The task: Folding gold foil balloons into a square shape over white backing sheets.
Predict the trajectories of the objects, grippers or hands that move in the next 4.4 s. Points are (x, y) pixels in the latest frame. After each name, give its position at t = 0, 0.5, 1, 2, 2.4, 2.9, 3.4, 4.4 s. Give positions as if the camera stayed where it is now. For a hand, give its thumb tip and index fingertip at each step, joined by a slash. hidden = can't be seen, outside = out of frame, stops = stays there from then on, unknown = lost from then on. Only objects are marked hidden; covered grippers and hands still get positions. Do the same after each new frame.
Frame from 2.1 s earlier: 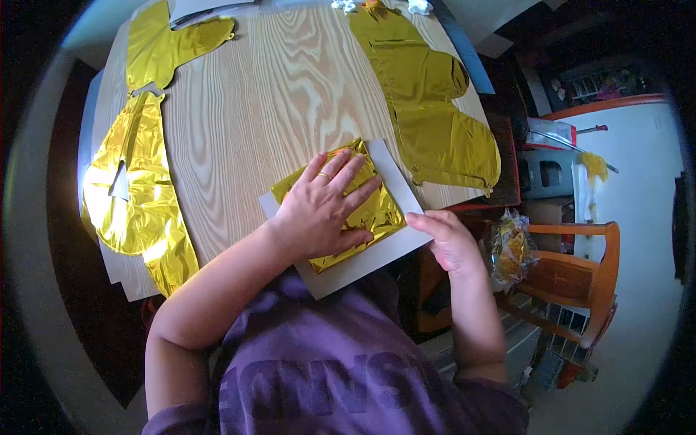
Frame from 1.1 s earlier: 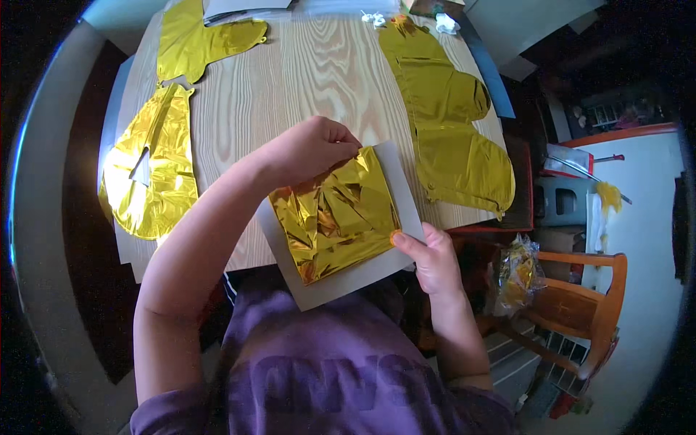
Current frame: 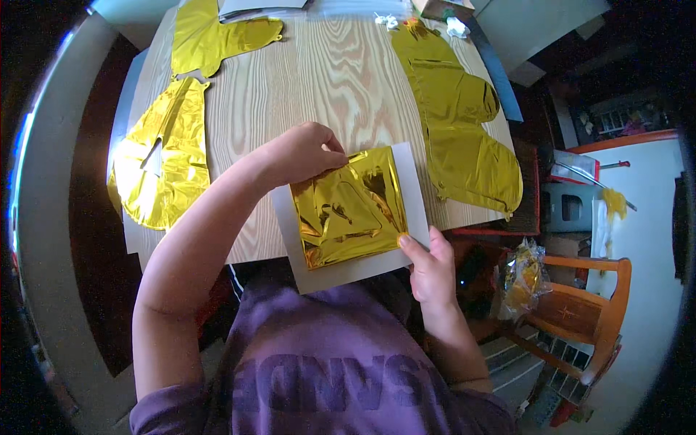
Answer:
left hand: (343, 162)/(331, 166) (342, 165)/(317, 154) (372, 199)/(385, 175) (378, 222)/(388, 167) (382, 212)/(388, 163) (383, 214)/(391, 141) (379, 226)/(389, 147) (424, 264)/(398, 186)
right hand: (400, 238)/(402, 220) (398, 236)/(418, 215) (396, 237)/(424, 209) (383, 257)/(392, 218) (367, 271)/(385, 227) (399, 202)/(397, 185) (368, 199)/(382, 153) (370, 197)/(380, 152)

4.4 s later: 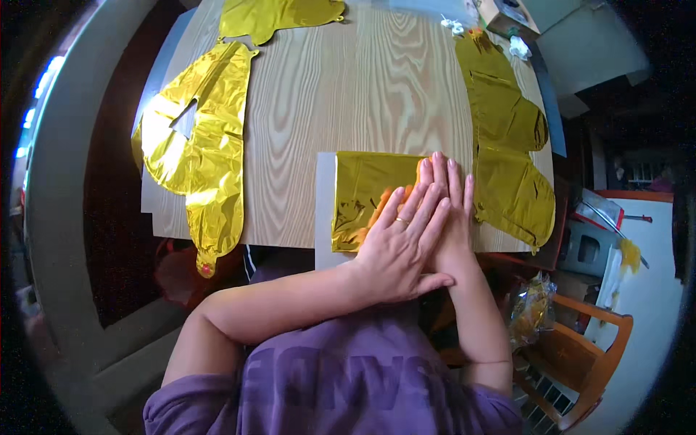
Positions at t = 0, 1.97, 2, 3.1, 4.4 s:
left hand: (449, 284)/(440, 200) (341, 228)/(335, 171) (341, 229)/(336, 172) (318, 292)/(339, 253) (378, 224)/(341, 157)

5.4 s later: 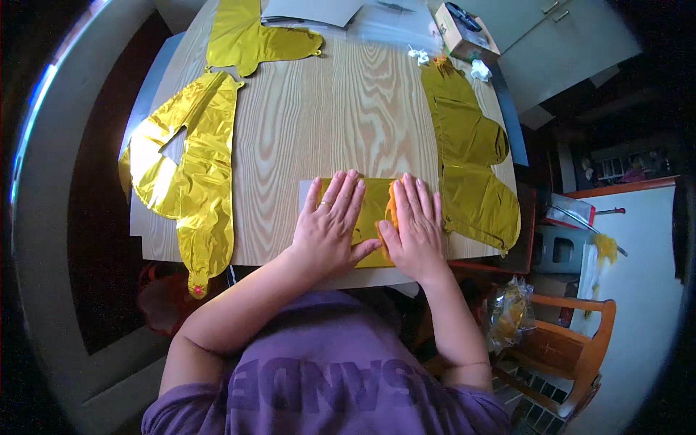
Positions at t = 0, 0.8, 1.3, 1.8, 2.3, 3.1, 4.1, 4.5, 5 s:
folded gold foil balloon: (371, 222) (369, 222) (359, 217) stops
left hand: (378, 242)/(357, 182) (380, 223)/(375, 175) (398, 227)/(398, 184) (401, 234)/(387, 176) (377, 238)/(363, 183) (354, 246)/(350, 183) (338, 291)/(356, 264) (303, 292)/(321, 272) (387, 241)/(370, 182)
right hand: (383, 222)/(402, 180) (383, 288)/(385, 245) (380, 287)/(385, 247) (380, 282)/(386, 249) (375, 213)/(384, 183) (364, 217)/(386, 172) (365, 220)/(387, 174) stops

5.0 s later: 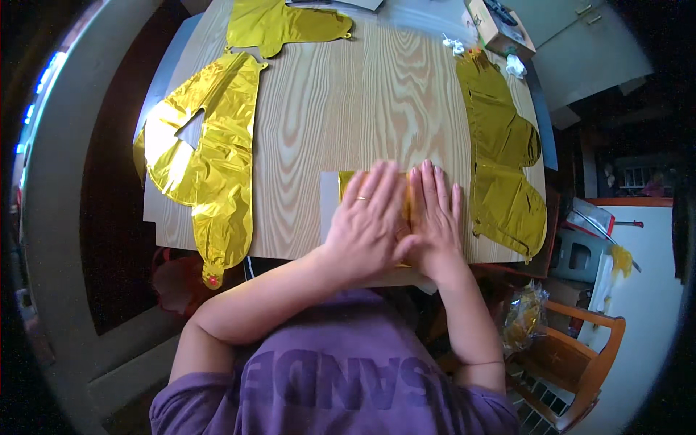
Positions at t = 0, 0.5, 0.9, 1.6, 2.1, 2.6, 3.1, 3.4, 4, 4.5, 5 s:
left hand: (413, 242)/(399, 179) (379, 243)/(348, 178) (381, 246)/(363, 175) (382, 257)/(399, 198) (338, 266)/(372, 219) (343, 265)/(374, 221) (352, 233)/(366, 217) (346, 233)/(362, 218) (345, 233)/(364, 218) (340, 232)/(362, 218) (348, 230)/(369, 214)
right hand: (393, 218)/(417, 171) (388, 219)/(414, 170) (478, 255)/(476, 253) (434, 266)/(428, 268) (436, 266)/(429, 268) (398, 261)/(398, 242) (400, 261)/(404, 243) (419, 283)/(432, 257) (414, 255)/(416, 235) (408, 254)/(411, 235) (417, 262)/(416, 243)

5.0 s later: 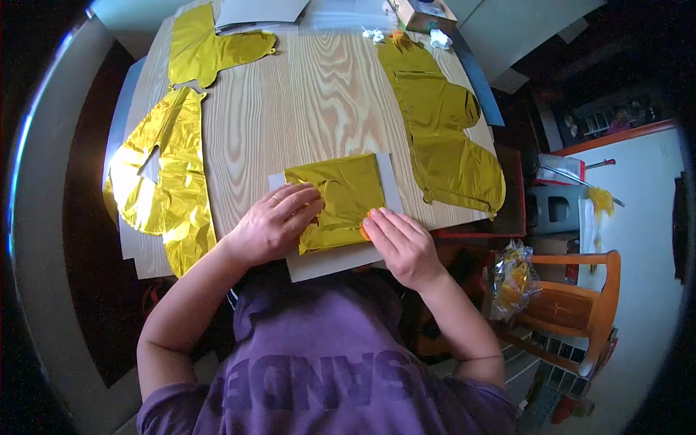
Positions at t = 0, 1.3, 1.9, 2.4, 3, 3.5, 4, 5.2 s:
folded gold foil balloon: (337, 203) (334, 186) (323, 184) (315, 187) (307, 188) (331, 197) (330, 190) (328, 190)
white backing card: (337, 215) (465, 99) (316, 185) (308, 191) (301, 193) (314, 197) (322, 198) (326, 196)
left hand: (304, 224)/(319, 204) (298, 208)/(312, 185) (288, 212)/(300, 185) (282, 214)/(292, 189) (270, 224)/(267, 180) (272, 237)/(274, 163) (314, 223)/(306, 159) (293, 238)/(301, 214)
right hand: (377, 239)/(371, 221) (488, 145)/(482, 139) (386, 192)/(396, 197) (361, 137)/(357, 137) (326, 134)/(325, 126) (361, 164)/(355, 147) (350, 170)/(353, 139) (356, 141)/(356, 127)

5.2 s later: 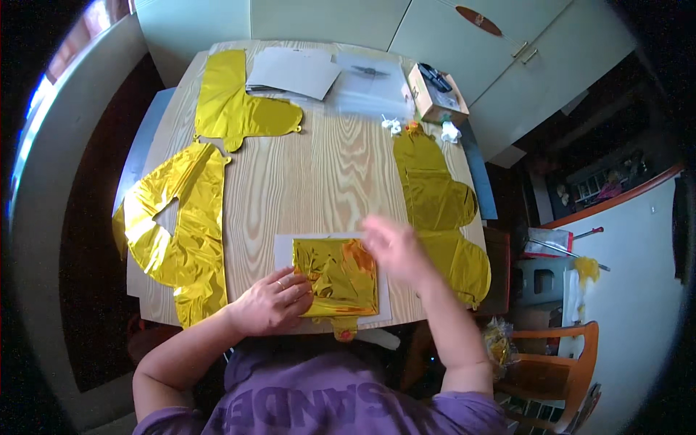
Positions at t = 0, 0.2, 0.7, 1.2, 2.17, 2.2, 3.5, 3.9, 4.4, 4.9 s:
folded gold foil balloon: (335, 278) (338, 278) (335, 277) (340, 260) (344, 261) (343, 259) (342, 261) (341, 257) (343, 264) (341, 280)
left hand: (298, 315)/(309, 297) (299, 317)/(310, 298) (297, 312)/(309, 293) (296, 272)/(309, 263) (302, 256)/(307, 247) (303, 255)/(308, 247) (297, 277)/(303, 266) (296, 272)/(303, 262) (300, 293)/(313, 279) (313, 331)/(313, 277)
right hand: (365, 236)/(366, 220) (405, 137)/(407, 135) (406, 152)/(409, 152) (361, 300)/(363, 280) (351, 273)/(359, 263) (350, 267)/(360, 255) (335, 317)/(343, 293) (327, 306)/(331, 277) (348, 310)/(355, 292) (357, 272)/(368, 238)

